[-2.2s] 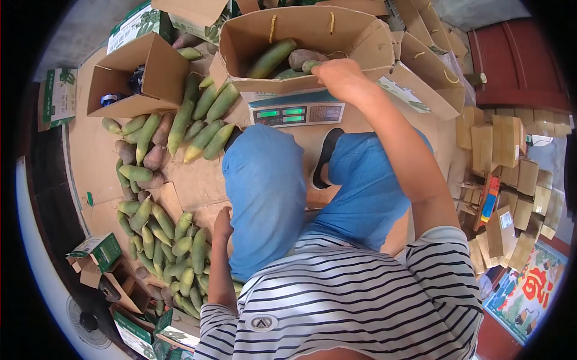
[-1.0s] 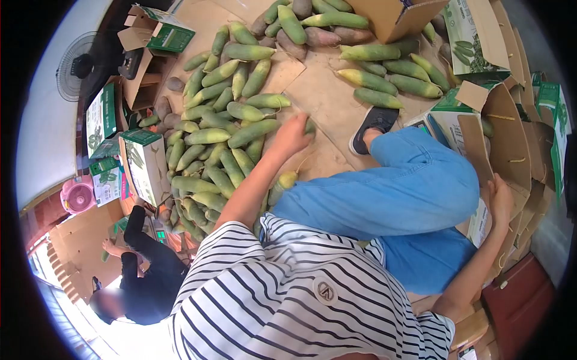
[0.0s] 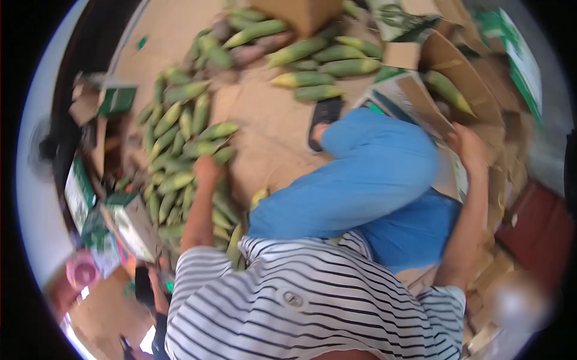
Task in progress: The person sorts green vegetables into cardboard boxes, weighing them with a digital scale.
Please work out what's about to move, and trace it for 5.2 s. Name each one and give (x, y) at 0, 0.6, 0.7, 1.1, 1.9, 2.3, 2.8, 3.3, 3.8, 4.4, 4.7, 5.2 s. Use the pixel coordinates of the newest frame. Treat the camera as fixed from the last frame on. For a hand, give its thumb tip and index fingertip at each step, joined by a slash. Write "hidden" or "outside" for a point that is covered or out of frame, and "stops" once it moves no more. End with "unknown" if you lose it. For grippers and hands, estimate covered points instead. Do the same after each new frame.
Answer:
cardboard box with yellow handles: (442, 99) (467, 104) (471, 110) (484, 143) (501, 160) (501, 160) (475, 128) (480, 131) (482, 152) (425, 277) (406, 276) (412, 275)
long green radish: (219, 157) (253, 151) (267, 139) (470, 44) (443, 113) (443, 113) (443, 113) (443, 113) (443, 113) (443, 113) hidden hidden
left hand: (218, 164)/(213, 161) (255, 165)/(249, 162) (270, 157)/(263, 150) (482, 113)/(488, 84) (500, 148)/(502, 123) (457, 56)/(445, 33) (427, 59)/(412, 50) (416, 51)/(402, 47) (445, 73)/(434, 70) (411, 261)/(411, 256) (460, 273)/(457, 267) (480, 196)/(479, 187)
right hand: (453, 136)/(454, 127) (453, 136)/(454, 135) (453, 134)/(452, 135) (445, 142)/(445, 132) (427, 173)/(429, 168) (488, 215)/(489, 204) (493, 183)/(490, 178) (493, 161)/(492, 163) (479, 191)/(474, 192) (427, 296)/(422, 299) (424, 286)/(418, 286) (443, 273)/(445, 275)

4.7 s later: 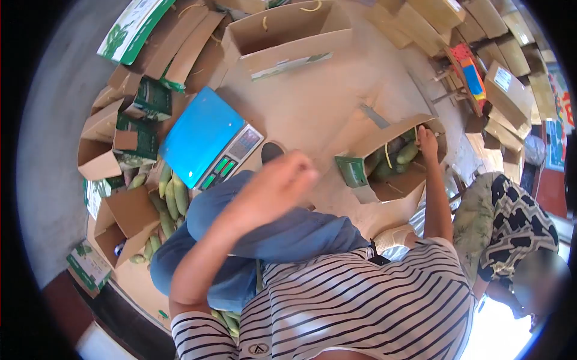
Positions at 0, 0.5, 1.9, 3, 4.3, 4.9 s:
cardboard box with yellow handles: (393, 160) (380, 167) (380, 167) (380, 167) hidden hidden
cardboard box with yellow handles: (288, 40) (288, 40) (297, 49) (343, 59) (165, 158) (171, 151)
left hand: (313, 177)/(308, 176) (175, 199)/(173, 194) (185, 204)/(176, 196) (182, 210)/(173, 202) (179, 215)/(169, 211) (181, 216)/(171, 211)
right hand: (420, 128)/(421, 133) (394, 115)/(398, 108) (310, 68)/(314, 67) (395, 48)/(394, 49) (181, 169)/(178, 163) (189, 163)/(188, 159)

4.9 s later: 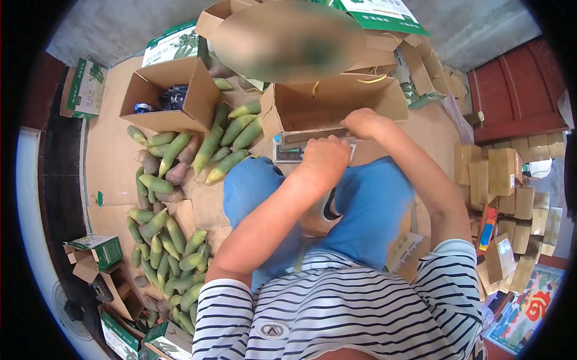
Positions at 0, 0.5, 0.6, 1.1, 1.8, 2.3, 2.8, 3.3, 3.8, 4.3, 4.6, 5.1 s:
cardboard box with yellow handles: (334, 108) (337, 106) (338, 105) (338, 107) (331, 101) (301, 112) (300, 117) (300, 117) (315, 104) (323, 104) (331, 104) (347, 104)
plump green radish: hidden hidden hidden hidden hidden hidden hidden hidden (237, 270) (227, 216) (234, 110) (355, 88)
left hand: (342, 163)/(336, 151) (349, 165)/(344, 152) (350, 164)/(346, 152) (348, 162)/(348, 152) (345, 146)/(343, 126) (246, 244)/(240, 241) (221, 280)/(213, 284) (234, 273)/(222, 280) (247, 276)/(233, 281) (233, 228)/(223, 227) (241, 150)/(216, 127) (332, 102)/(332, 75)
right hand: (352, 134)/(350, 130) (350, 134)/(348, 130) (349, 133)/(347, 130) (349, 133)/(346, 128) (340, 125)/(339, 121) (335, 129)/(331, 118) (333, 128)/(331, 114) (335, 126)/(332, 114) (334, 128)/(332, 120) (349, 127)/(346, 116) (348, 129)/(348, 124) (347, 125)/(344, 125)

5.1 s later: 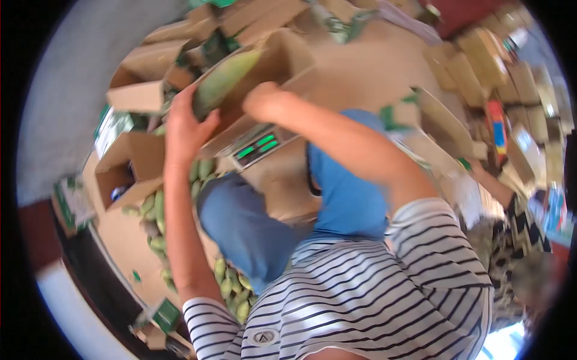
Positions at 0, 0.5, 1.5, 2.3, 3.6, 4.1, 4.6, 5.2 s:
cardboard box with yellow handles: (248, 90) (241, 93) (238, 97) (240, 96) stops
plump green radish: (224, 81) hidden hidden hidden hidden hidden hidden (223, 127)
green radish: hidden hidden hidden hidden (256, 304) (269, 299) (230, 262) (213, 243)
left hand: (210, 113)/(192, 90) (231, 111)/(223, 99) (240, 200)/(231, 185) (229, 208)/(218, 194) (258, 272)/(254, 274) (258, 293)/(256, 303) (231, 262)/(218, 267) (179, 178)/(174, 174)
right hand: (259, 112)/(259, 112) (264, 117)/(261, 113) (257, 121)/(253, 115) (240, 121)/(236, 115) (265, 133)/(275, 131) (275, 124)/(284, 121) (273, 128)/(281, 125) (280, 126)/(288, 122)

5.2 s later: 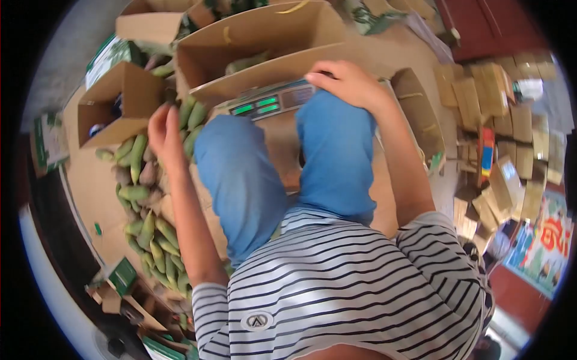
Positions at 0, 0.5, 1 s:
green radish: (184, 203) (175, 189) (175, 189)
left hand: (173, 114)/(169, 109) (224, 208)/(219, 203) (225, 225)/(214, 228)

